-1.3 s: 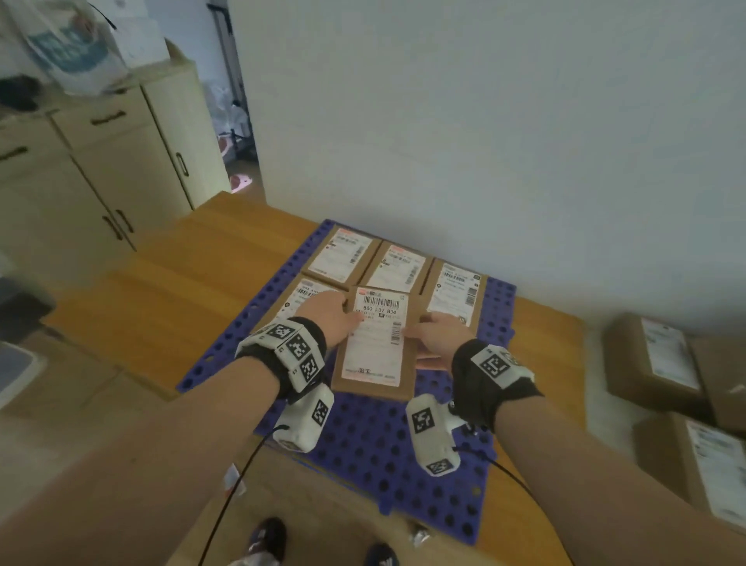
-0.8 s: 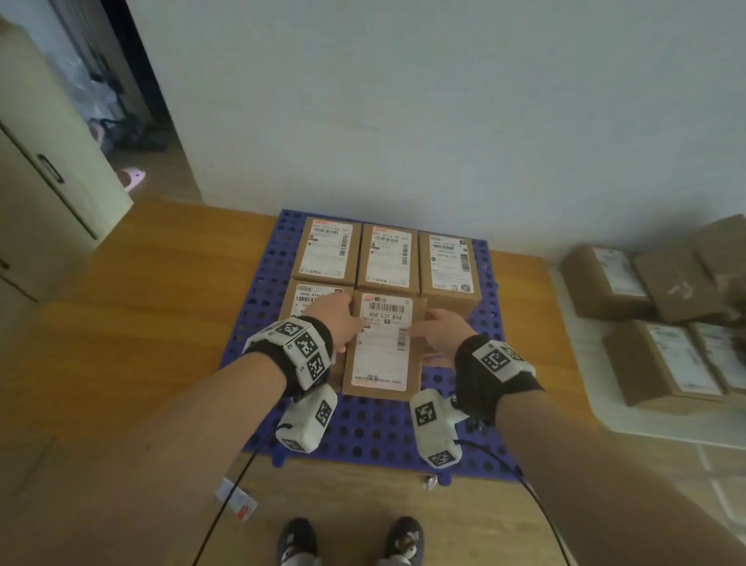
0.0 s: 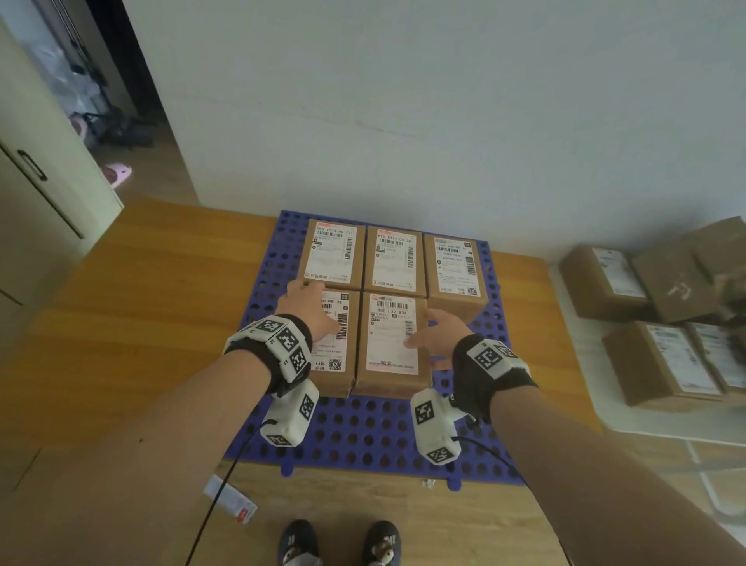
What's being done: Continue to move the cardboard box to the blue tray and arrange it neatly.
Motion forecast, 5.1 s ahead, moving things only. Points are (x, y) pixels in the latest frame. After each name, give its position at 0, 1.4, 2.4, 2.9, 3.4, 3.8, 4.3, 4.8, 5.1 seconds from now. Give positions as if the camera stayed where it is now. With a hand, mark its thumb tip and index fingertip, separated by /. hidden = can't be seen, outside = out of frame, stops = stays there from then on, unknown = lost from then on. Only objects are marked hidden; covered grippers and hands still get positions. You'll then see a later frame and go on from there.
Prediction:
left hand: (338, 327)/(320, 286) (591, 288)/(587, 252) outside outside outside outside/(744, 316) outside outside outside
right hand: (405, 345)/(422, 315) (627, 292)/(619, 273) outside outside outside outside outside outside outside

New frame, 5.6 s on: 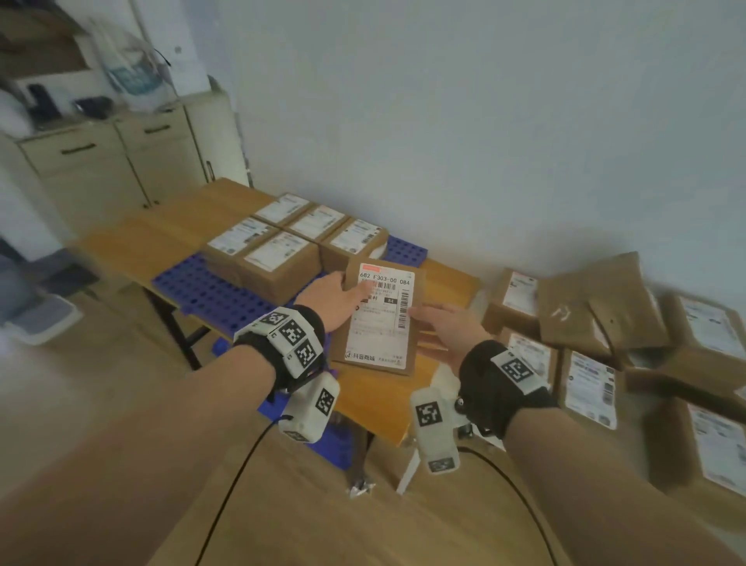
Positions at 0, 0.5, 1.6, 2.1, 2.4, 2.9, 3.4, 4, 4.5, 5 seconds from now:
cardboard box with white shipping label: (381, 317) (304, 287) (318, 279) (316, 276) (320, 280) stops
left hand: (375, 278)/(358, 288) (286, 252)/(281, 260) (305, 251)/(307, 252) (294, 263)/(311, 246) (282, 276)/(310, 254) (281, 271)/(308, 249) (305, 215)/(320, 199) (378, 227)/(404, 210) (537, 313)/(567, 284) (662, 372)/(669, 338)
right hand: (407, 311)/(412, 309) (325, 275)/(326, 279) (336, 273)/(341, 281) (329, 275)/(327, 271) (325, 271)/(333, 273) (323, 274)/(327, 274) (338, 220)/(355, 213) (404, 230)/(428, 225) (599, 323)/(612, 317) (743, 390)/(743, 375)

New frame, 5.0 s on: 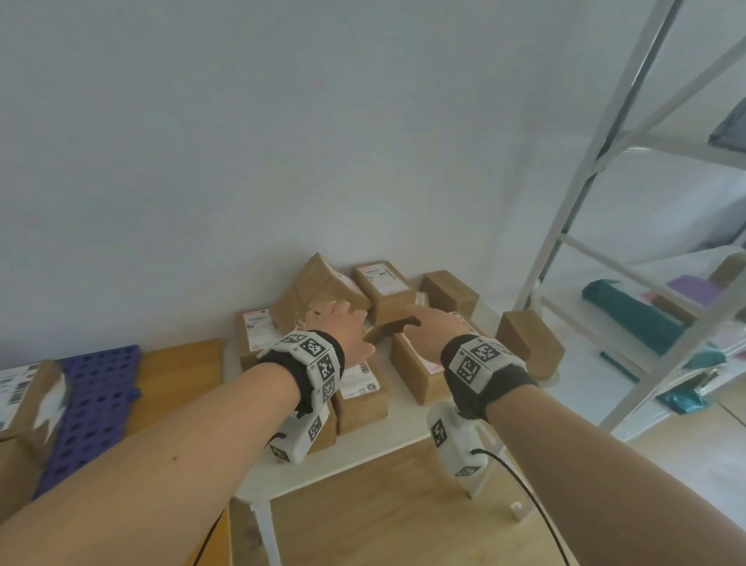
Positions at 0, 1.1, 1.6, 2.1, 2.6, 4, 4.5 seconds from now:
cardboard box with white shipping label: (328, 287) (328, 287) (335, 291) (331, 284) (331, 270) (352, 360) (139, 459)
left hand: (372, 341)/(363, 311) (336, 273)/(316, 251) (334, 280)/(296, 276) (323, 269)/(297, 260) (308, 237)/(284, 265) (348, 344)/(338, 335) (121, 453)/(99, 447)
right hand: (409, 324)/(405, 312) (369, 279)/(367, 284) (350, 273)/(343, 277) (336, 255)/(335, 262) (339, 247)/(335, 252) (386, 354)/(374, 332) (198, 435)/(191, 405)

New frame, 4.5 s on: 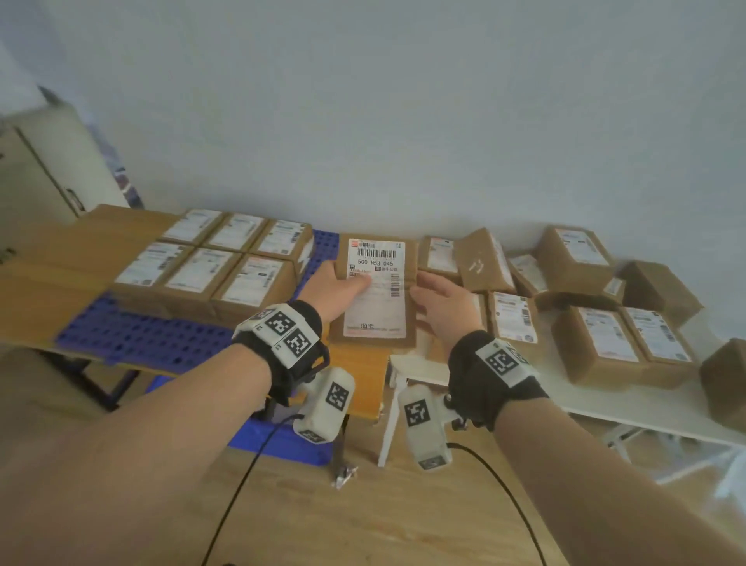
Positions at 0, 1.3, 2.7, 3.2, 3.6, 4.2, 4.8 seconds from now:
cardboard box with white shipping label: (375, 289) (188, 190) (203, 215) (204, 215) (206, 216) (197, 199) (197, 199)
left hand: (374, 278)/(357, 272) (163, 178)/(169, 177) (177, 195)/(176, 211) (162, 181)/(173, 207) (161, 175)/(173, 203) (204, 165)/(216, 150) (284, 200)/(302, 188)
right hand: (413, 290)/(411, 272) (195, 184)/(193, 179) (196, 204)/(202, 201) (194, 203)/(208, 203) (195, 200)/(208, 201) (222, 167)/(237, 158) (310, 207)/(333, 201)

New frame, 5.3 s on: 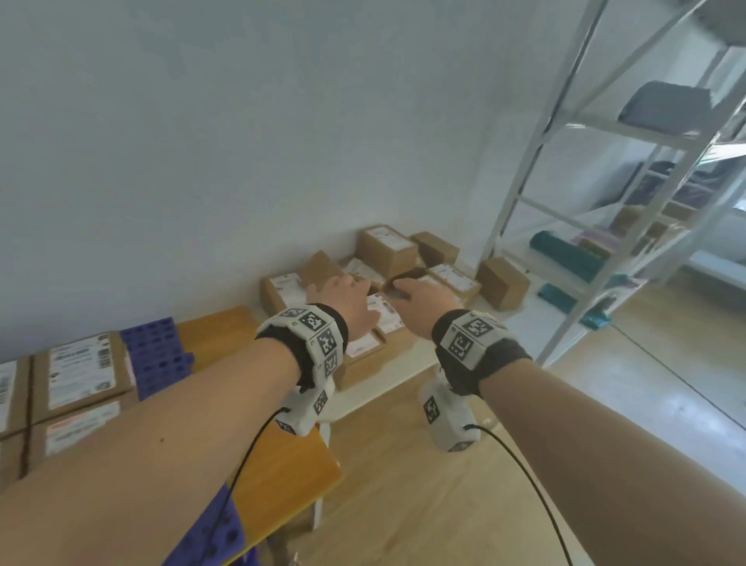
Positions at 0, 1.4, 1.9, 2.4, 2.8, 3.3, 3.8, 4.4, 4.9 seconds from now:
cardboard box with white shipping label: (387, 250) (387, 250) (386, 249) (385, 244) (372, 238) (377, 242) (376, 285) (240, 331) outside
left hand: (376, 311)/(367, 287) (390, 232)/(377, 222) (383, 236)/(361, 242) (385, 233)/(376, 243) (370, 231)/(363, 235) (376, 234)/(371, 239) (380, 275)/(376, 278) (242, 318)/(229, 324) outside
right hand: (399, 298)/(390, 287) (408, 230)/(402, 231) (396, 236)/(391, 239) (394, 232)/(387, 233) (387, 232)/(382, 225) (393, 239)/(390, 230) (398, 282)/(388, 267) (271, 322)/(264, 295) (13, 352)/(30, 315)

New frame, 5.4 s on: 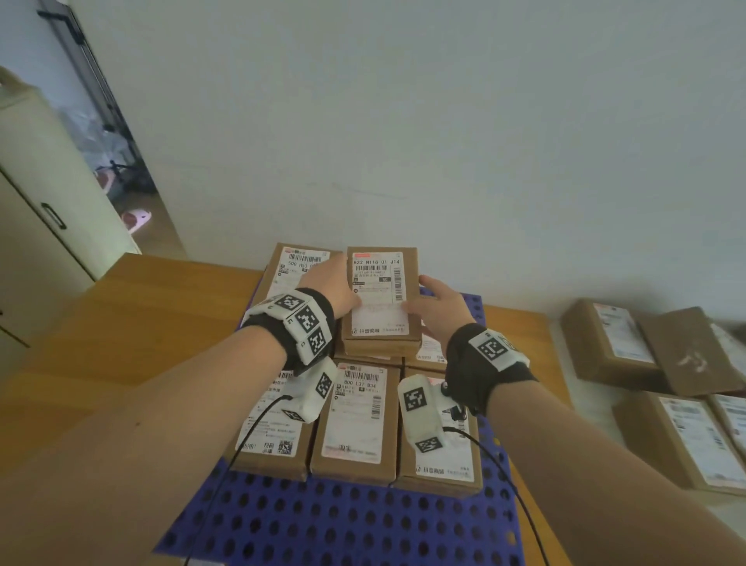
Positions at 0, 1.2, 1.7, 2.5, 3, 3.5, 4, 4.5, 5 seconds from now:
cardboard box with white shipping label: (381, 299) (374, 301) (375, 298) (365, 285) (365, 285) hidden hidden hidden hidden
left hand: (360, 300)/(354, 273) (341, 288)/(313, 247) (335, 283)/(314, 247) (480, 283)/(478, 246) outside/(737, 352) outside outside outside outside
right hand: (399, 307)/(408, 279) (389, 316)/(402, 280) (386, 310)/(396, 281) (510, 297)/(515, 269) outside outside outside outside outside

